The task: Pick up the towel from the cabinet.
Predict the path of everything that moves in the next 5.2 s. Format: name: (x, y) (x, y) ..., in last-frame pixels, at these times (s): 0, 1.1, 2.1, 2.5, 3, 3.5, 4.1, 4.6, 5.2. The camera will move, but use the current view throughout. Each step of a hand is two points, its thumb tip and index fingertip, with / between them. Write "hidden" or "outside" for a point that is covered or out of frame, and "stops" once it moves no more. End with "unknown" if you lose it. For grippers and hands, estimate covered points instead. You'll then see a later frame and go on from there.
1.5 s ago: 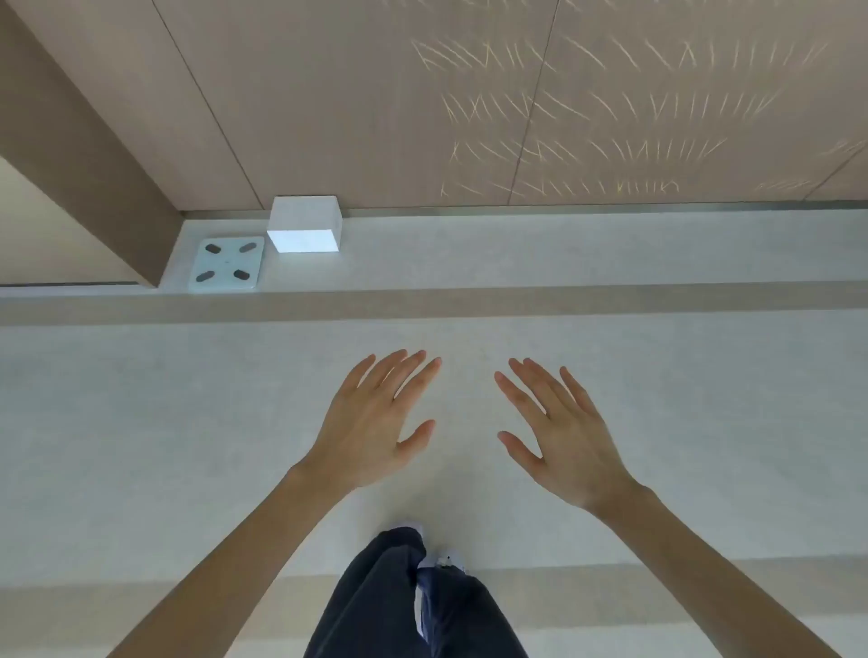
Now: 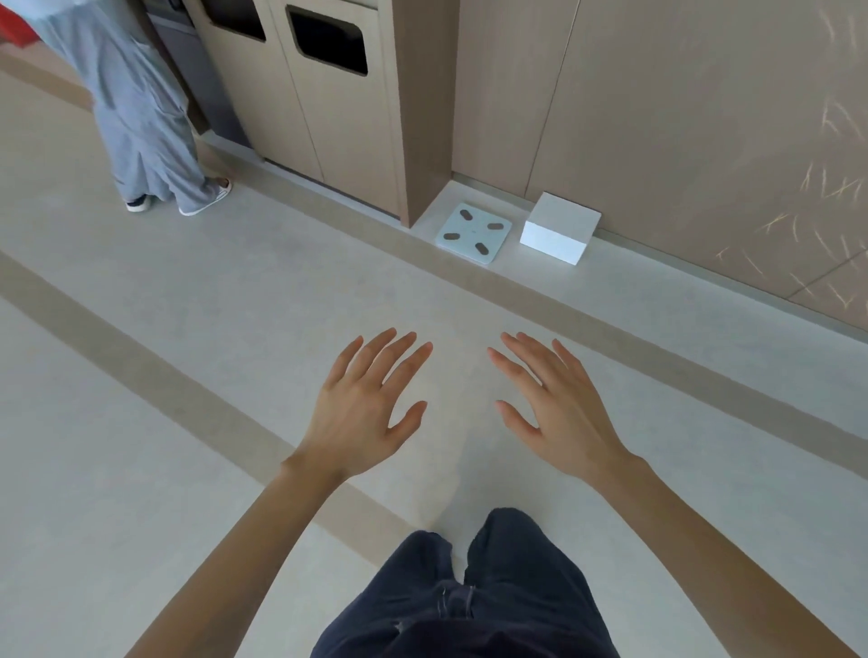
left hand: (423, 399)/(422, 349) (334, 194)/(331, 171) (259, 76)/(265, 53) (265, 16)/outside outside outside outside outside outside
right hand: (496, 400)/(494, 353) (377, 196)/(370, 166) (293, 81)/(301, 65) (311, 12)/outside outside outside outside outside outside

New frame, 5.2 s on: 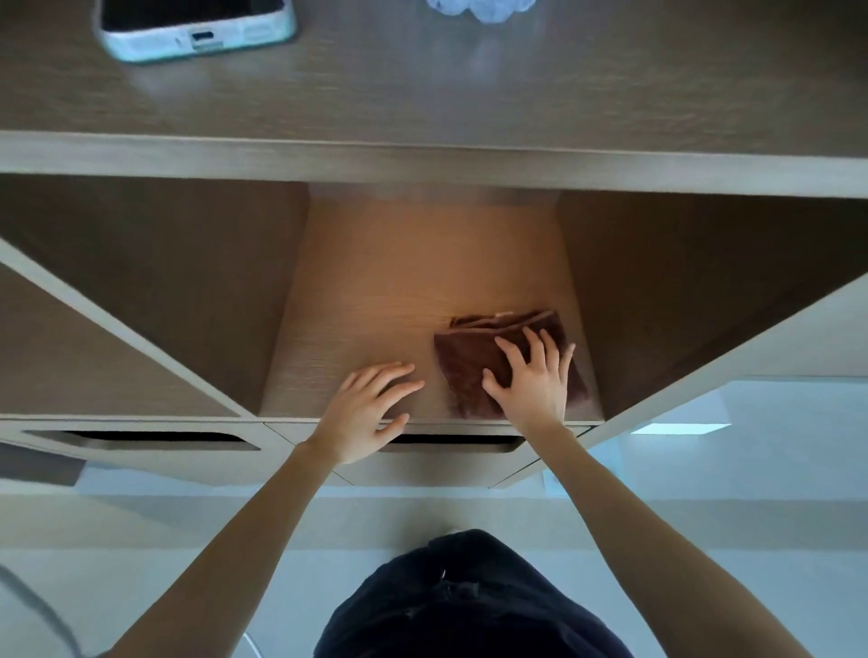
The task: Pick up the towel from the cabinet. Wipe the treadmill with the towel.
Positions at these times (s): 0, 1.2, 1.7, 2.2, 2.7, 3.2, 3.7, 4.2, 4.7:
brown towel: (507, 364) (500, 378) (519, 408) (615, 597) outside outside hidden hidden hidden
left hand: (404, 412)/(418, 385) (395, 403)/(412, 384) (398, 410)/(416, 392) (500, 511)/(528, 487) outside outside outside unknown
right hand: (487, 368)/(503, 342) (465, 390)/(479, 367) (485, 396)/(506, 390) (600, 580)/(622, 565) outside outside outside unknown

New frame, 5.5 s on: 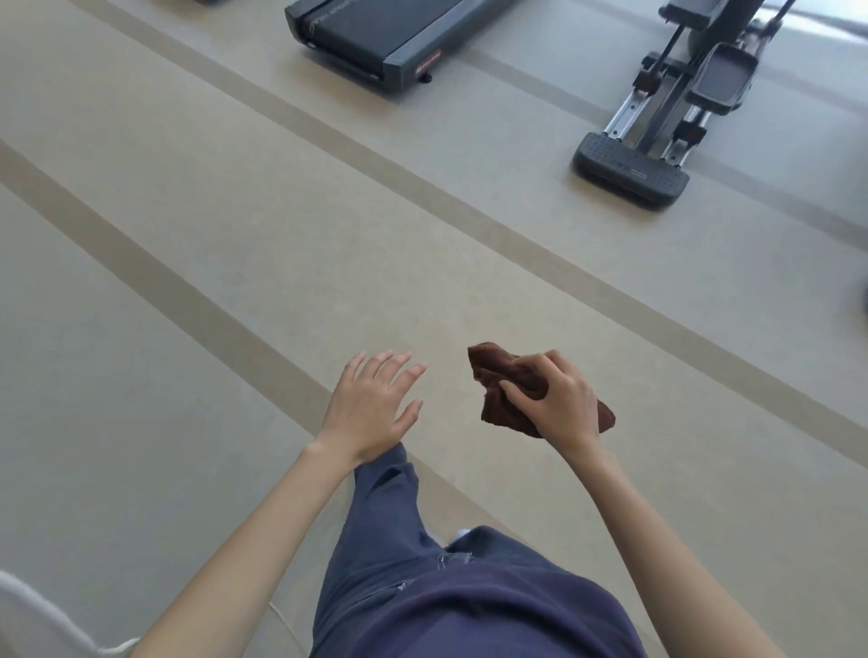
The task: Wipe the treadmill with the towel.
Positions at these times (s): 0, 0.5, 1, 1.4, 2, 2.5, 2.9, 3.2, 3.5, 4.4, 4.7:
brown towel: (526, 391) (417, 199) (381, 145) (382, 43) outside outside outside outside outside outside outside
left hand: (416, 402)/(416, 367) (312, 202)/(318, 178) (309, 146)/(313, 129) (313, 44)/(316, 34) outside outside outside outside outside outside outside
right hand: (505, 386)/(514, 370) (399, 193)/(409, 181) (366, 140)/(373, 132) (369, 39)/(376, 33) outside outside outside outside outside outside outside

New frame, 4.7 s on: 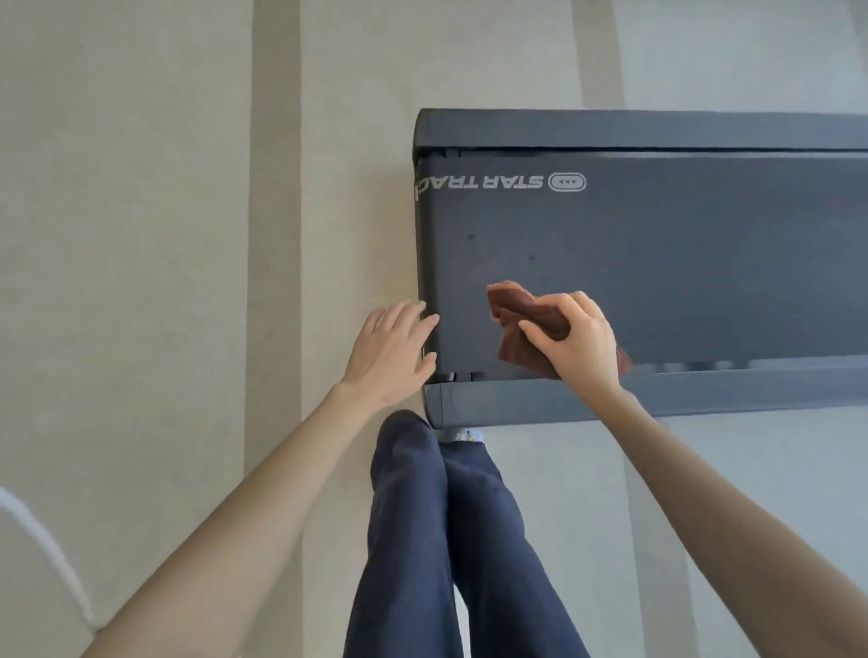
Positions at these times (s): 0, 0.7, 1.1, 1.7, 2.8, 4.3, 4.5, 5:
brown towel: (542, 332) (513, 299) (509, 322) (506, 284) (463, 308) (517, 346) (538, 313) (550, 353)
left hand: (430, 349)/(431, 313) (465, 301)/(470, 277) (461, 304)/(466, 282) (447, 303)/(456, 286) (442, 266)/(452, 250) (475, 326)/(470, 297) (496, 331)/(496, 303) (511, 338)/(518, 312)
right hand: (525, 321)/(533, 306) (500, 291)/(508, 284) (491, 318)/(503, 308) (487, 277)/(499, 265) (444, 305)/(453, 296) (503, 345)/(511, 335) (526, 304)/(536, 296) (539, 346)/(552, 340)

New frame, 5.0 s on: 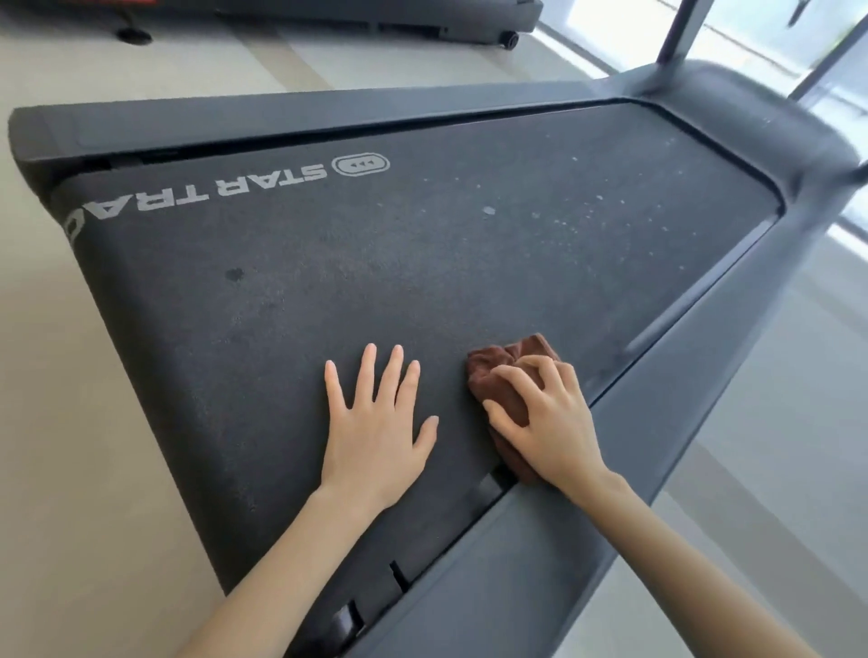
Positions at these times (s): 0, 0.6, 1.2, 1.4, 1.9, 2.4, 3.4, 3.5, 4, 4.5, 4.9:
brown towel: (515, 399) (546, 349) (603, 294) (568, 321) (632, 280) (562, 334) (512, 261) (542, 296) (553, 267) (625, 306) (555, 224)
left hand: (431, 416)/(409, 361) (449, 402)/(425, 363) (502, 362)/(494, 327) (500, 357)/(492, 324) (500, 355)/(486, 325) (495, 355)/(457, 320) (494, 351)/(460, 316) (505, 350)/(476, 317) (517, 357)/(483, 330) (548, 272)/(520, 246) (546, 286)/(528, 259)
right hand: (491, 398)/(501, 374) (518, 343)/(527, 321) (574, 288)/(584, 282) (547, 342)/(546, 326) (607, 274)/(613, 266) (541, 356)/(533, 340) (480, 254)/(485, 236) (506, 293)/(510, 276) (523, 257)/(527, 241) (605, 319)/(598, 307) (537, 210)/(535, 196)

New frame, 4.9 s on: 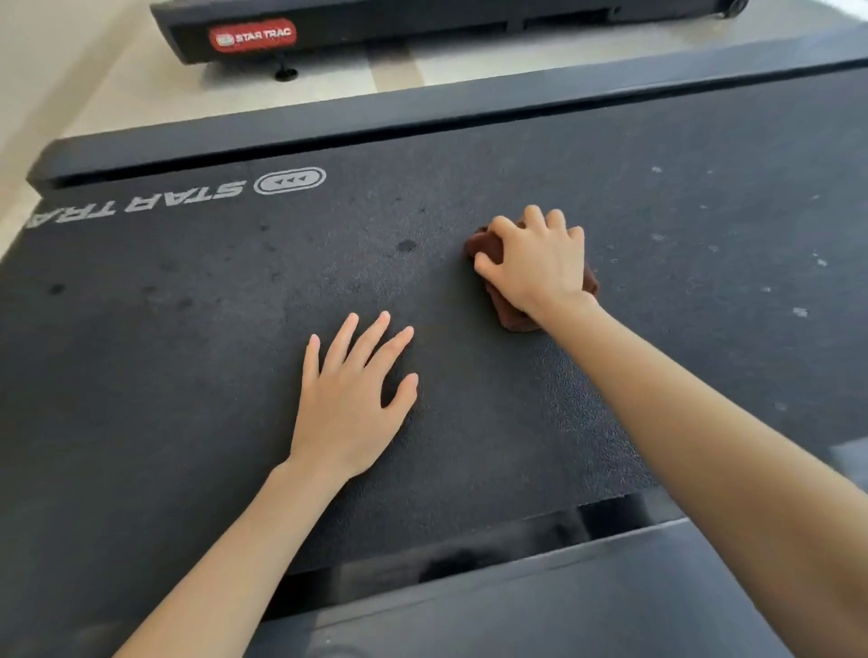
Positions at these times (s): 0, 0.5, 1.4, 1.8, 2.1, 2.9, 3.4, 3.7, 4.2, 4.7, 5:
brown towel: (526, 274) (586, 434) (654, 352) (656, 445) (673, 293) (748, 284) outside outside outside outside (836, 231)
left hand: (411, 373)/(407, 326) (414, 379)/(401, 327) (521, 392)/(505, 334) (529, 399)/(515, 342) (596, 338)/(573, 282) (681, 369)/(644, 323) (682, 369)/(645, 321) (686, 366)/(646, 321) (689, 370)/(665, 332) (752, 329)/(741, 291) (770, 321)/(743, 295)
right hand: (483, 250)/(502, 228) (523, 403)/(546, 386) (598, 316)/(622, 303) (598, 422)/(624, 412) (623, 263)/(643, 254) (700, 256)/(711, 246) (834, 369)/(819, 358) outside outside (864, 304)/outside (790, 202)/(796, 195)

